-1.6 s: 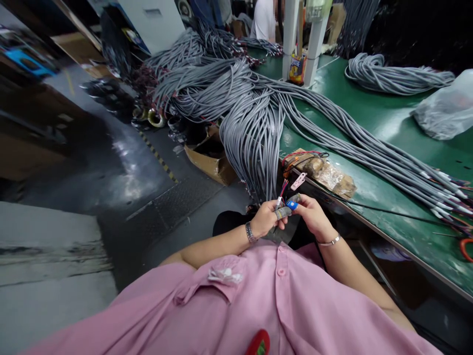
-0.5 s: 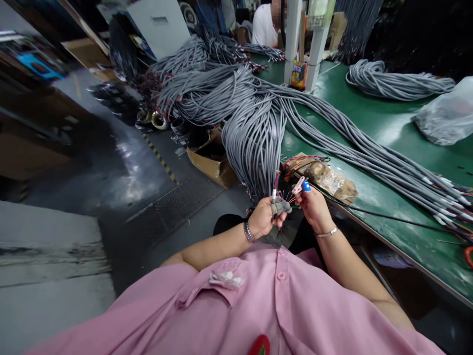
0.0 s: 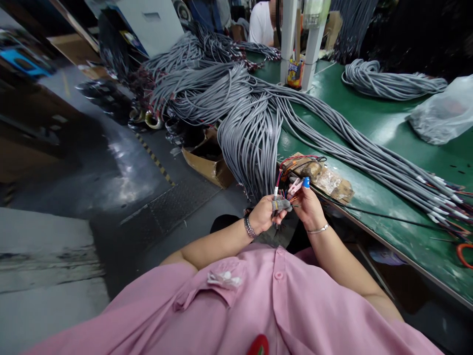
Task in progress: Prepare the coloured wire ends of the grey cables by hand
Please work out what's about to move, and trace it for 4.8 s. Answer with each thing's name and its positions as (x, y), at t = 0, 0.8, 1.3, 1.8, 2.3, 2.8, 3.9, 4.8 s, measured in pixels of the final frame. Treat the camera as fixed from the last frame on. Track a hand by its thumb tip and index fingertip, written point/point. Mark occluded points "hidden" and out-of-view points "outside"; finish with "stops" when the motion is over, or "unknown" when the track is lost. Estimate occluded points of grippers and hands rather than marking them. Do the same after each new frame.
grey cable with coloured wire ends: (279, 199) (275, 200) (276, 198) (276, 199) (274, 201) (277, 200) (275, 200) (275, 209)
left hand: (288, 203)/(288, 206) (285, 204)/(285, 208) (286, 199)/(285, 204) (286, 200)/(285, 205) (283, 203)/(282, 206) (287, 200)/(286, 205) (285, 200)/(283, 205) (286, 212)/(282, 216)
right hand: (305, 180)/(296, 186) (305, 182)/(297, 186) (308, 182)/(292, 187) (304, 179)/(295, 185) (305, 183)/(297, 187) (305, 182)/(296, 184) (309, 182)/(297, 185) (294, 210)/(288, 207)

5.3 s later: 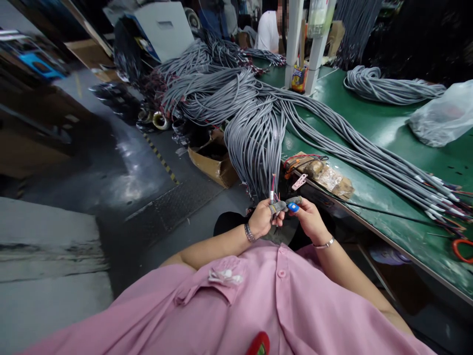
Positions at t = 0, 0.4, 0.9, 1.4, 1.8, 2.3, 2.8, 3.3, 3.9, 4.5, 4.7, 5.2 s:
grey cable with coloured wire ends: (275, 202) (276, 203) (278, 196) (282, 194) (280, 197) (279, 194) (279, 194) (274, 197) (260, 198) (240, 210) (253, 213) hidden
left hand: (285, 203)/(283, 210) (285, 207)/(284, 211) (288, 196)/(286, 200) (291, 193)/(290, 197) (290, 197)/(288, 202) (289, 192)/(287, 196) (288, 193)/(288, 197) (283, 197)/(283, 201) (266, 194)/(274, 193) (247, 205)/(259, 204) (256, 216)/(270, 223) (283, 234)/(279, 237)
right hand: (291, 206)/(289, 204) (289, 202)/(287, 201) (305, 182)/(296, 186) (308, 177)/(301, 182) (314, 179)/(301, 184) (309, 179)/(300, 183) (306, 176)/(300, 180) (311, 185)/(302, 190) (310, 197)/(303, 198) (298, 213)/(295, 213) (291, 218)/(288, 219) (282, 222)/(282, 219)

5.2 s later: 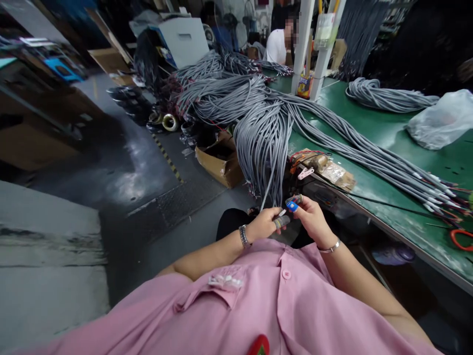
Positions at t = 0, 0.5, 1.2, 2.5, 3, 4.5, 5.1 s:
grey cable with coloured wire ends: (281, 214) (287, 206) (287, 193) (287, 198) (288, 196) (286, 195) (286, 190)
left hand: (290, 218)/(286, 223) (301, 210)/(295, 212) (293, 192)/(290, 199) (292, 200)/(290, 205) (292, 197)/(291, 203) (289, 195)/(288, 201) (287, 189)/(287, 192)
right hand: (290, 204)/(289, 204) (294, 203)/(293, 201) (298, 195)/(299, 196) (293, 192)/(289, 191) (296, 192)/(295, 195) stops

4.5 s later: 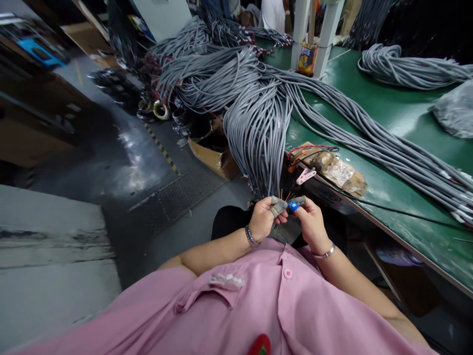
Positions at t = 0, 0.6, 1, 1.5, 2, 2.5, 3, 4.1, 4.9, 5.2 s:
grey cable with coloured wire ends: (282, 203) (281, 197) (279, 196) (278, 199) (282, 203) (283, 201) (290, 193) stops
left hand: (286, 204)/(284, 209) (283, 197)/(283, 199) (281, 194)/(282, 196) (281, 197)/(279, 201) (286, 202)/(283, 205) (287, 198)/(283, 203) (295, 192)/(292, 196) (292, 192)/(290, 194) stops
right hand: (291, 204)/(292, 206) (292, 201)/(291, 203) (290, 200)/(293, 205) (298, 200)/(294, 199) (294, 200)/(294, 202) (321, 180)/(305, 187) (317, 170)/(306, 177) (316, 172)/(305, 176) (322, 171)/(306, 180) (315, 172)/(305, 176)

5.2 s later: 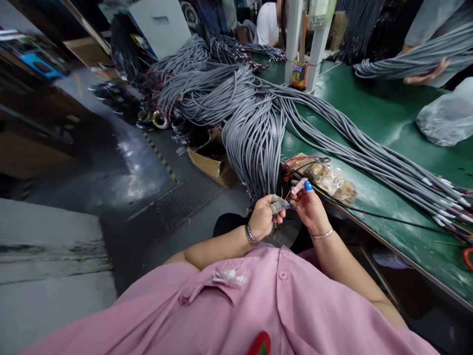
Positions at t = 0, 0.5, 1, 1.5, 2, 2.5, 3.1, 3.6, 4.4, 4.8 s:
grey cable with coloured wire ends: (282, 204) (283, 202) (281, 203) (283, 201) (281, 204) (281, 199) (282, 200) (286, 215) (286, 218) (280, 210)
left hand: (285, 203)/(283, 206) (285, 200)/(284, 203) (282, 202)/(282, 205) (284, 200)/(283, 201) (283, 203)/(281, 205) (283, 197)/(280, 200) (284, 200)/(281, 204) (294, 217)/(289, 221) (295, 219)/(293, 223) (284, 206)/(284, 210)
right hand: (307, 182)/(298, 186) (306, 181)/(300, 185) (307, 181)/(299, 185) (306, 180)/(300, 183) (315, 183)/(300, 187) (311, 183)/(300, 187) (312, 183)/(298, 189) (291, 208)/(292, 211) (293, 210)/(293, 212) (290, 203)/(291, 207)

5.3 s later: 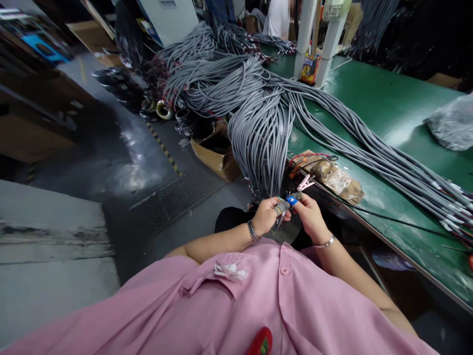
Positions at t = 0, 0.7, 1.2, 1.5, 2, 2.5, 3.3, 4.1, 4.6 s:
grey cable with coloured wire ends: (284, 206) (280, 199) (290, 196) (291, 197) (289, 198) stops
left hand: (289, 203)/(288, 207) (284, 197)/(282, 202) (296, 198)/(293, 202) (295, 200)/(294, 201) (294, 200)/(293, 203) (295, 197)/(293, 202) (294, 200)/(292, 205) (296, 196)/(295, 202) (294, 199)/(293, 205)
right hand: (290, 199)/(291, 201) (312, 192)/(303, 197) (318, 181)/(305, 186) (315, 180)/(304, 181) (321, 179)/(304, 184) (315, 179)/(303, 185) (315, 180)/(305, 184) (312, 180)/(307, 183) (318, 179)/(304, 185)

